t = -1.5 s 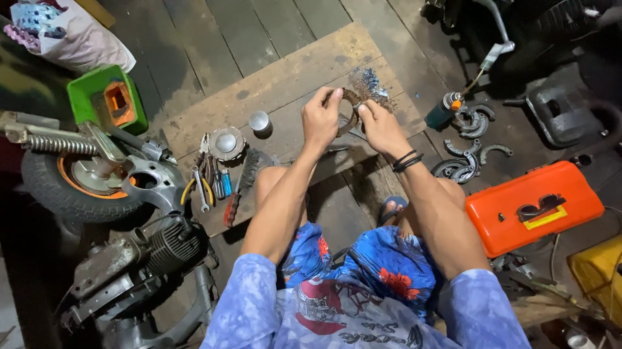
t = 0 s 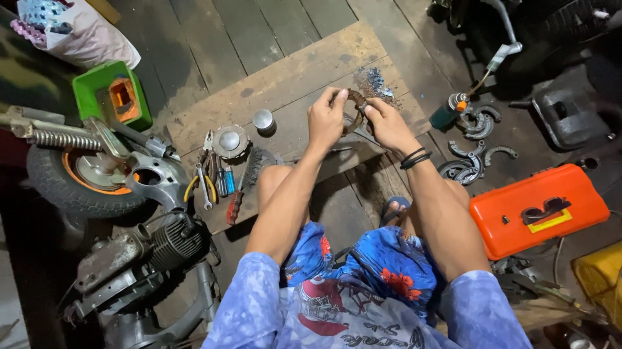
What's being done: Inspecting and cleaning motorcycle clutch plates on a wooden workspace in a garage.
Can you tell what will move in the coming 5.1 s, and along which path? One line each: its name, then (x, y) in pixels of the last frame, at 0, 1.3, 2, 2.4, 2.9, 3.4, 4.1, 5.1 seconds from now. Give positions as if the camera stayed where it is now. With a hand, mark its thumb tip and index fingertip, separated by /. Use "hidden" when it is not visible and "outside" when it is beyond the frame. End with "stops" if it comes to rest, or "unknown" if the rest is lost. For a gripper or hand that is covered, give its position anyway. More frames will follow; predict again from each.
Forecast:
right hand: (370, 106)/(364, 102) (365, 106)/(361, 103) (361, 107)/(366, 105) (365, 106)/(360, 106) (364, 109)/(360, 102) (367, 111)/(364, 115) (367, 110)/(362, 101) (365, 112)/(363, 104)

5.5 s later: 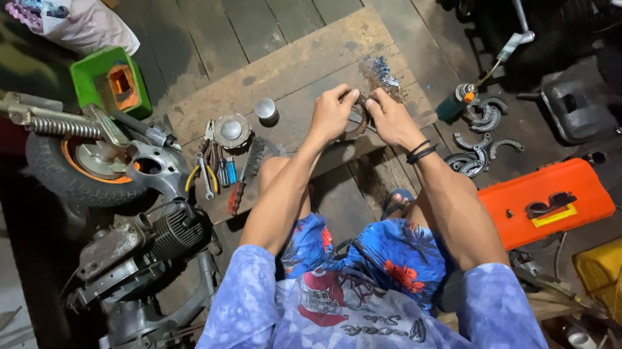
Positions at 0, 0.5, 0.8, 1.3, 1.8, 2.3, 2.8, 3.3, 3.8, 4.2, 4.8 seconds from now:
rusty brown clutch plate ring: (352, 114) (353, 107) (352, 109) (351, 106) (351, 99) (350, 103) (353, 106) stops
left hand: (355, 92)/(355, 100) (355, 84)/(355, 91) (355, 86)/(355, 94) (353, 87)/(354, 94) (348, 81)/(352, 82) (353, 85)/(356, 86) (358, 88)/(360, 90) stops
right hand: (368, 102)/(366, 102) (369, 102)/(364, 91) (368, 97)/(363, 86) (368, 101)/(363, 88) (375, 94)/(369, 85) (371, 99)/(368, 95) (369, 101)/(368, 95) (366, 106)/(366, 109) (371, 101)/(368, 106) (372, 100)/(368, 91) (372, 101)/(369, 99)

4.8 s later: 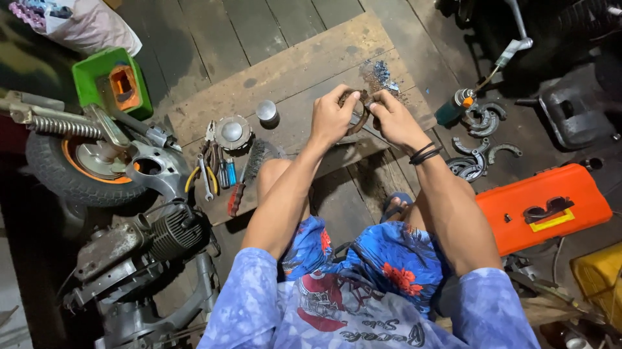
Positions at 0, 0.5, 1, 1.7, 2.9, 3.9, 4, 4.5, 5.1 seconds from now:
rusty brown clutch plate ring: (353, 112) (352, 119) (353, 117) (353, 123) (366, 97) (346, 90) (346, 89) (351, 88) (354, 86)
flat metal scraper blade: hidden hidden hidden hidden (401, 114) (386, 104) (381, 109) (376, 120) (375, 125)
left hand: (357, 94)/(359, 96) (363, 101)/(362, 99) (363, 100)/(362, 101) (361, 107)/(360, 107) (356, 91)/(355, 91) (343, 73)/(344, 75) (339, 71)/(341, 74) (343, 71)/(346, 81) (346, 77)/(355, 91)
right hand: (372, 105)/(369, 103) (372, 109)/(375, 117) (373, 111)/(374, 118) (374, 114)/(373, 127) (389, 89)/(390, 99) (380, 93)/(378, 90) (373, 101)/(371, 96) (372, 100)/(369, 88) (373, 95)/(366, 90)

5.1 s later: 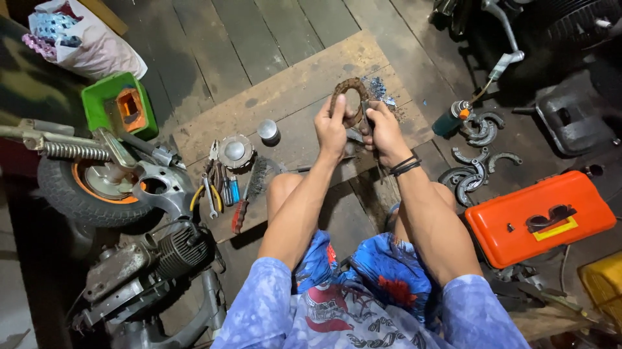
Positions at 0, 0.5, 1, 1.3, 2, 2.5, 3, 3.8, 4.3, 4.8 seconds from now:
rusty brown clutch plate ring: (350, 103) (335, 106) (341, 107) (341, 108) (339, 110) (338, 109) (343, 110) stops
flat metal scraper blade: (372, 139) (365, 139) (370, 146) (369, 147) (366, 137) (374, 147) (375, 148) (365, 137) (363, 128) (374, 145)
left hand: (341, 95)/(351, 108) (315, 93)/(334, 108) (325, 93)/(339, 114) (325, 94)/(337, 116) (326, 91)/(335, 115) (320, 91)/(333, 112) (328, 92)/(339, 115) (325, 92)/(337, 115) (329, 93)/(339, 116) (331, 94)/(340, 118)
right hand: (369, 111)/(362, 106) (357, 116)/(351, 112) (360, 117)/(353, 111) (358, 117)/(352, 114) (358, 118)/(351, 107) (361, 120)/(356, 103) (361, 118)/(357, 104) (358, 122)/(353, 107) (359, 116)/(353, 108) (364, 113)/(359, 108)

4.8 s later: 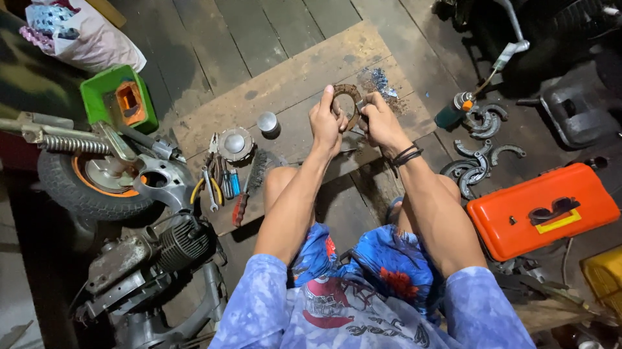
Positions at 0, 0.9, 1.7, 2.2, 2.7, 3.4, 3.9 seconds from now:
flat metal scraper blade: (376, 139) (370, 126) (371, 126) (380, 145) (384, 148) stops
left hand: (332, 86)/(341, 111) (338, 85)/(343, 111) (341, 86)/(345, 111) (340, 89)/(338, 94) (343, 89)/(341, 94) (339, 87)/(341, 94) (347, 92)/(345, 97)

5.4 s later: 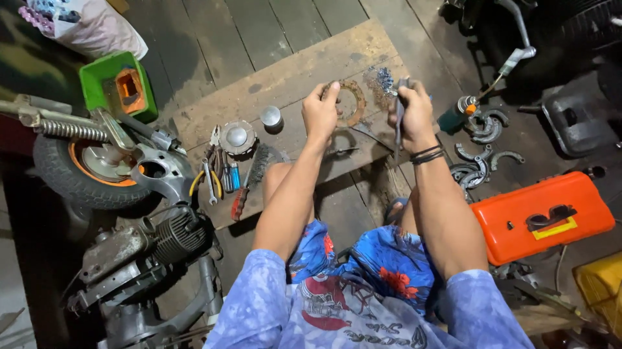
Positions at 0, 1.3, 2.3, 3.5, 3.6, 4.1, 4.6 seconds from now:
rusty brown clutch plate ring: (345, 103) (352, 108) (353, 111) stops
flat metal scraper blade: (399, 120) (379, 122) (379, 117) hidden hidden hidden hidden
left hand: (335, 85)/(338, 89) (355, 88)/(355, 88) (356, 95)/(357, 97) (356, 99)/(357, 103) (355, 99)/(357, 103) (353, 94)/(354, 101) (358, 98)/(358, 105)
right hand: (400, 89)/(397, 87) (372, 112)/(369, 104) (375, 106)/(372, 101) (373, 111)/(373, 115) (374, 110)/(374, 116) (373, 108)/(365, 106) (377, 109)/(373, 116)

